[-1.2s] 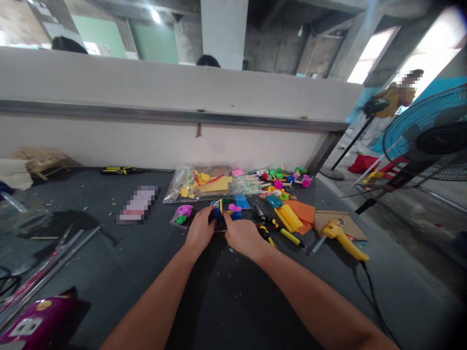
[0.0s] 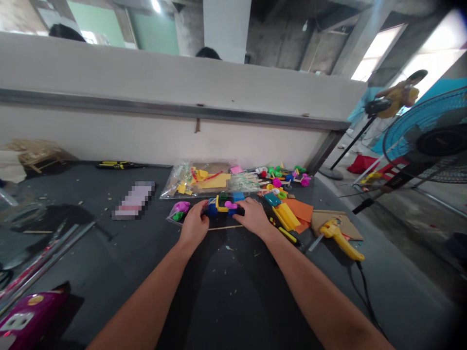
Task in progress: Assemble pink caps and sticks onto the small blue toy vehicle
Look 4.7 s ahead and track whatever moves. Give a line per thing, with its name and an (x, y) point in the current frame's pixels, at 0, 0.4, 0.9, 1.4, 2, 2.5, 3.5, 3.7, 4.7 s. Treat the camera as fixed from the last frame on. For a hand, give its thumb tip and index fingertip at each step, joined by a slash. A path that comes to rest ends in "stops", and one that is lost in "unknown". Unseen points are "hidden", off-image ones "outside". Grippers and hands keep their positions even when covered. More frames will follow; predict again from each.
right hand: (234, 215)/(235, 204) (240, 205)/(243, 196) (227, 228)/(223, 208) (227, 228)/(221, 209) (226, 227)/(222, 208) (224, 229)/(221, 207) (221, 229)/(215, 212) stops

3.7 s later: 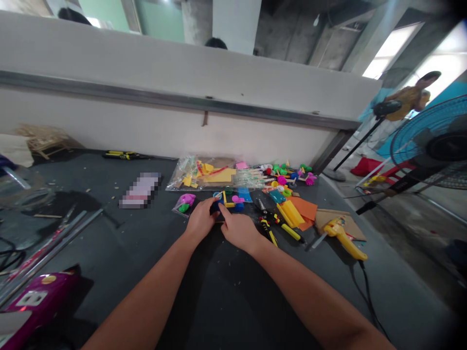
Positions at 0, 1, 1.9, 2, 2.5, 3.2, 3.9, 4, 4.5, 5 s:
left hand: (215, 212)/(219, 199) (216, 211)/(219, 199) (217, 211)/(219, 198) (217, 211)/(219, 198) (214, 212)/(217, 196) (210, 197)/(212, 201) (217, 202)/(217, 208) (215, 200)/(216, 208) (212, 201)/(214, 203) (217, 207)/(219, 201)
right hand: (226, 224)/(221, 205) (226, 223)/(221, 206) (232, 211)/(225, 206) (246, 200)/(240, 195) (241, 212)/(240, 200) (241, 208)/(240, 196) (241, 207)/(240, 196) (241, 207)/(240, 196) (241, 208)/(240, 197) (238, 211)/(235, 200)

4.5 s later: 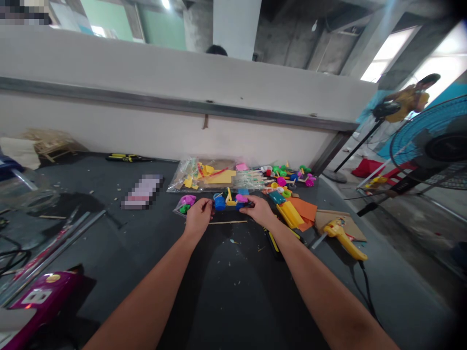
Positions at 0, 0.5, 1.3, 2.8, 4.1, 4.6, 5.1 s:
left hand: (212, 202)/(214, 204) (218, 208)/(220, 202) (219, 211)/(220, 200) (215, 209)/(216, 198) (207, 214)/(212, 195) (205, 210)/(210, 196) (213, 213)/(216, 196)

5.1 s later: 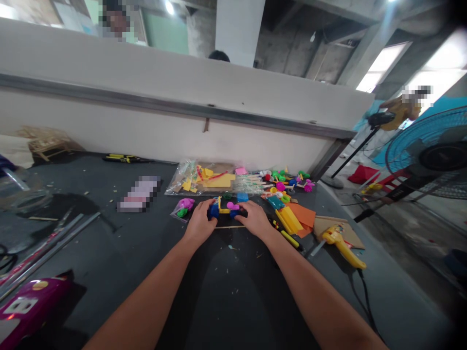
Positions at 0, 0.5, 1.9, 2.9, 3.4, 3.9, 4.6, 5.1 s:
thin wooden stick: (228, 227) (228, 227) (228, 227) (227, 227) (229, 231) (237, 237) (228, 253) (221, 237)
left hand: (212, 217)/(215, 200) (212, 217)/(215, 201) (202, 214)/(207, 197) (226, 286)/(230, 263) (226, 285)/(227, 263) (217, 284)/(225, 265) (219, 279)/(218, 249) (217, 282)/(221, 250)
right hand: (236, 217)/(235, 206) (236, 217)/(235, 205) (247, 214)/(241, 201) (251, 236)/(249, 236) (244, 250)/(241, 247) (258, 261)/(251, 256) (255, 285)/(246, 279) (239, 270)/(232, 261)

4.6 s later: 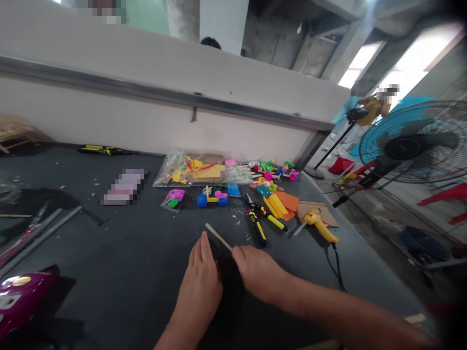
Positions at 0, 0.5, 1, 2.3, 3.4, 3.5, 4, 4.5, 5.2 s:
thin wooden stick: (220, 237) (212, 224) (221, 214) (226, 242) (224, 223) (213, 226) (224, 217) (236, 230) (220, 222)
left hand: (212, 261)/(210, 233) (210, 263)/(212, 233) (211, 263)/(214, 235) (214, 262)/(215, 237) (177, 312)/(159, 273) (167, 311)/(153, 273) (159, 312)/(144, 277) (156, 311)/(146, 274) (178, 171)/(186, 178)
right hand: (245, 263)/(236, 259) (230, 252)/(223, 245) (231, 240)/(226, 233) (249, 269)/(241, 265) (242, 246)/(234, 243) (232, 253)/(224, 249) (239, 239)/(232, 236) (254, 258)/(246, 255) (234, 232)/(236, 233)

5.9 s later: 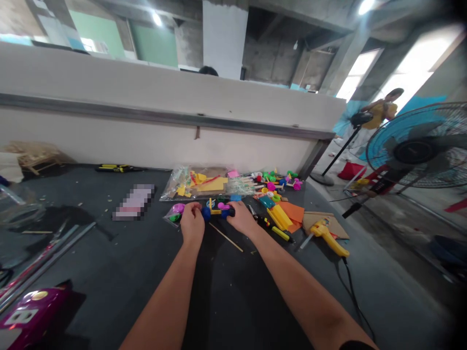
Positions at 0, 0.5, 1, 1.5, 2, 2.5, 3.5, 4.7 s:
small bag of pink and green caps: (176, 213) (176, 213) (178, 212) (186, 243) (192, 251) (195, 250) (197, 252) (201, 247)
left hand: (197, 208)/(200, 205) (195, 209)/(198, 201) (179, 218)/(175, 204) (181, 245)/(180, 235) (191, 252)/(197, 240) (191, 253)/(192, 236) (189, 258)/(201, 243) (197, 249)/(199, 239)
right hand: (228, 217)/(227, 205) (231, 217)/(230, 204) (244, 201)/(243, 187) (203, 240)/(194, 238) (201, 247)/(194, 244) (203, 250)/(202, 244) (207, 248)/(201, 247) (207, 247)/(202, 241)

